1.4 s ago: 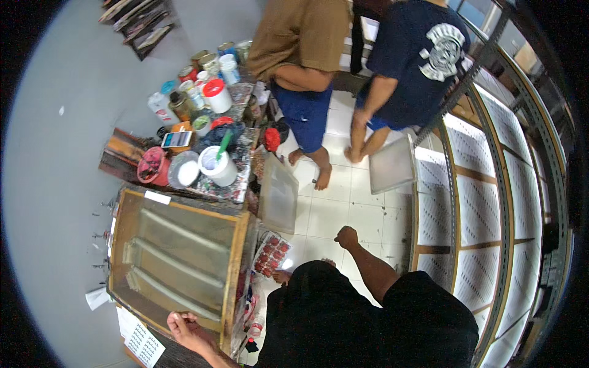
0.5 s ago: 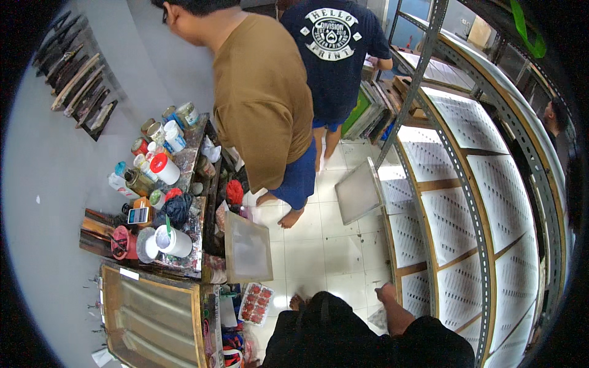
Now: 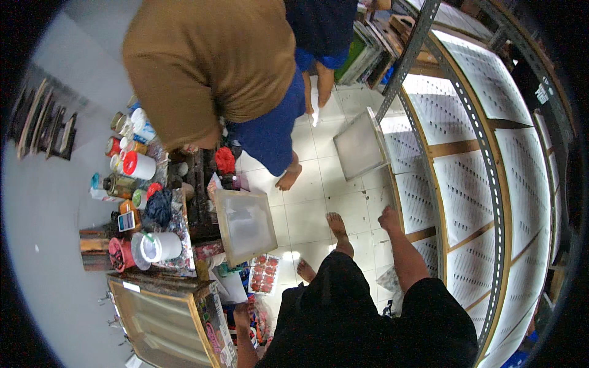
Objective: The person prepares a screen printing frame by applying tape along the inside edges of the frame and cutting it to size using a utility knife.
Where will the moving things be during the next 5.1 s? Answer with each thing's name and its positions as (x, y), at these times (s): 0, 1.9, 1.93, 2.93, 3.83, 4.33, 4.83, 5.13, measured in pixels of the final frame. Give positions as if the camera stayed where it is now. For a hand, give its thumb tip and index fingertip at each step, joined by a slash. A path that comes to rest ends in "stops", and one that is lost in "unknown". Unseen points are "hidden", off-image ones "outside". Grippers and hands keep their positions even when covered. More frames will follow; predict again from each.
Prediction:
paint-stained white screen printing frame: (361, 144) (257, 241) (255, 243) (225, 357) (176, 337) stops
roll of clear tape with green core: (140, 198) (140, 198) (140, 198) (140, 198) (140, 198) (140, 198) (146, 189) (135, 183)
left hand: (246, 302)/(248, 303) (284, 295)/(270, 301) (283, 305)/(267, 309) outside outside outside outside/(208, 367) outside/(210, 367)
right hand: (380, 216)/(383, 214) (270, 262)/(265, 251) (273, 251)/(270, 238) (217, 322)/(222, 313) (168, 311)/(170, 294) (95, 232)/(99, 222) (159, 192)/(159, 191) (139, 179)/(141, 179)

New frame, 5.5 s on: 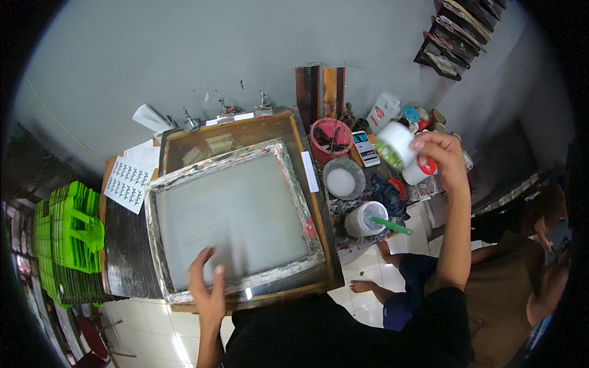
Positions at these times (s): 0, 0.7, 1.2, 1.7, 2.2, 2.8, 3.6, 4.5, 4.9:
roll of clear tape with green core: (396, 146) (240, 270) (227, 300) (241, 307) (233, 298) (258, 359) outside (221, 308) (222, 271)
left hand: (221, 268)/(208, 251) (211, 259)/(250, 265) (222, 294)/(226, 270) (226, 304)/(229, 285) (213, 290)/(223, 276) (246, 358)/(250, 345) outside (210, 314)/(214, 279) (199, 273)/(213, 244)
right hand: (419, 148)/(413, 146) (259, 273)/(254, 262) (245, 302)/(238, 290) (256, 304)/(251, 300) (249, 293)/(245, 290) (272, 345)/(271, 344) outside (250, 310)/(236, 304) (242, 275)/(238, 271)

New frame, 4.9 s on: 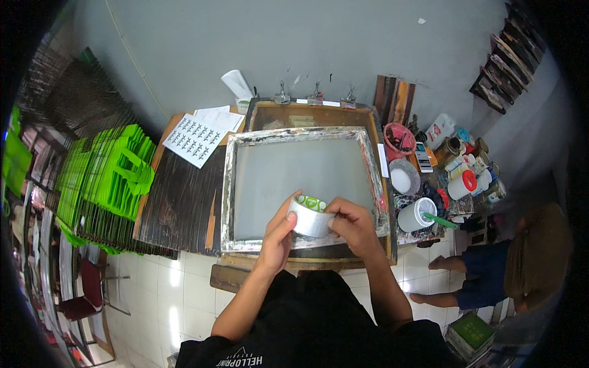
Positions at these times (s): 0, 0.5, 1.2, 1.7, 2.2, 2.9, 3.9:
roll of clear tape with green core: (310, 216) (303, 218) (326, 239) (332, 230) (332, 228) (336, 235) (342, 234)
left hand: (291, 211)/(301, 195) (290, 212)/(296, 198) (306, 229)/(315, 233) (314, 220)/(323, 221) (316, 218)/(324, 220) (325, 224)/(332, 221) (327, 230)/(330, 223)
right hand: (328, 223)/(324, 219) (320, 224)/(314, 221) (342, 228)/(332, 231) (346, 219)/(334, 220) (346, 219)/(336, 219) (342, 223)/(343, 230) (343, 216)/(344, 225)

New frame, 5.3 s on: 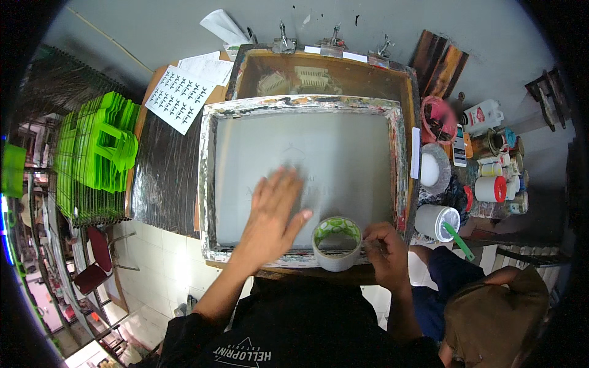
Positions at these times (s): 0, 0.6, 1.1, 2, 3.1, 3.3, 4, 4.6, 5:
roll of clear tape with green core: (337, 243) (347, 245) (321, 273) (307, 258) (199, 252) (196, 247) (194, 252) (192, 252) (196, 256)
red utility knife: hidden hidden hidden hidden hidden hidden hidden (502, 181) (339, 270)
left hand: (312, 220)/(303, 181) (330, 251)/(332, 215) (322, 283)/(313, 274) (315, 261)/(307, 248) (202, 256)/(197, 241) (201, 254)/(198, 237) (202, 265)/(198, 243) (203, 264)/(196, 241) (204, 272)/(199, 245)
right hand: (364, 246)/(369, 240) (375, 246)/(378, 242) (353, 253)/(355, 250) (396, 238)/(402, 233) (404, 231)/(403, 230) (416, 223)/(412, 222) (430, 105)/(428, 102) (530, 174)/(520, 165) (337, 286)/(367, 230)

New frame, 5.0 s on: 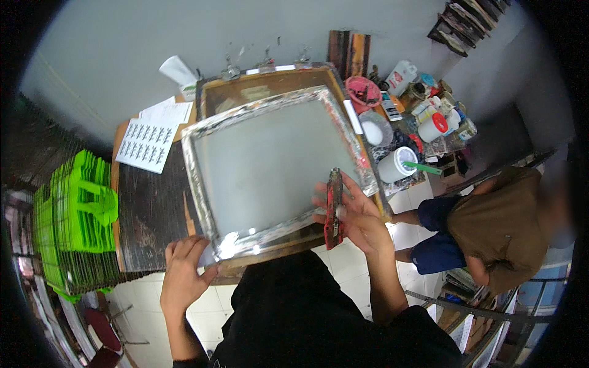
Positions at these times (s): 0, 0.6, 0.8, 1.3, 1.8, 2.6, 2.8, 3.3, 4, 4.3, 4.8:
roll of clear tape with green core: (206, 255) (206, 252) (207, 252) (218, 251) (219, 247) (190, 240) (249, 216) (306, 190) (295, 178) (294, 179) (196, 216)
red utility knife: (333, 209) (261, 241) (254, 255) (237, 259) (239, 265) (263, 216) (314, 193) (348, 165) (370, 149) (369, 149) (373, 146)
left hand: (218, 270)/(207, 242) (215, 266)/(208, 236) (212, 266)/(208, 235) (223, 262)/(214, 243) (223, 260)/(213, 243) (202, 254)/(197, 226) (262, 231)/(255, 195) (311, 199)/(306, 170) (296, 178)/(295, 165) (298, 179)/(298, 164) (197, 218)/(195, 205)
right hand: (338, 219)/(339, 172) (267, 263)/(268, 251) (251, 273)/(260, 262) (242, 280)/(248, 263) (239, 284)/(250, 267) (256, 228)/(270, 217) (290, 196)/(289, 201) (338, 173)/(342, 178) (356, 160)/(364, 162) (356, 156)/(363, 162) (364, 153)/(371, 152)

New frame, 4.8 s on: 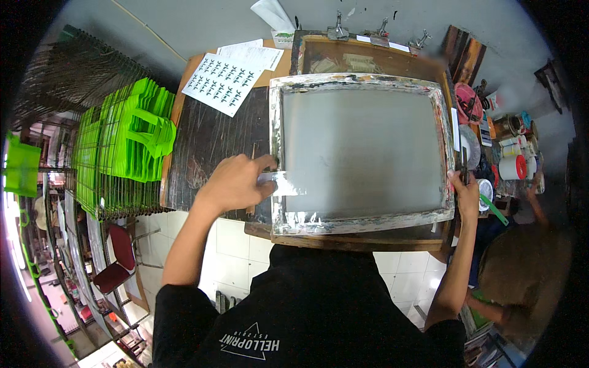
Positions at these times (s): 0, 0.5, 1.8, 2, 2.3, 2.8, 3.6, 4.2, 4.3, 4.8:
roll of clear tape with green core: (268, 182) (275, 187) (274, 189) (268, 189) (267, 193) (266, 200) (322, 171) stops
red utility knife: (464, 167) (303, 201) (471, 189) (456, 173) (458, 173) hidden hidden hidden hidden hidden
cut strip of clear tape: hidden hidden hidden hidden hidden (364, 186) (378, 226) (391, 222) (391, 222) (390, 183)
left hand: (269, 186)/(270, 169) (274, 197)/(274, 175) (270, 202)/(272, 173) (269, 205)/(271, 175) (270, 206)/(270, 178) (269, 211)/(272, 184) (366, 229)/(356, 178) (341, 266)/(342, 261) (341, 272)/(343, 266) (303, 204)/(303, 196)
right hand: (454, 171)/(459, 172) (303, 228)/(313, 202) (466, 201)/(470, 195) (456, 186)/(459, 181) (460, 176)/(465, 169) (316, 195)/(319, 188) (393, 224)/(393, 212) (452, 187)/(447, 167) (453, 183)/(448, 163) (466, 173)/(466, 164)

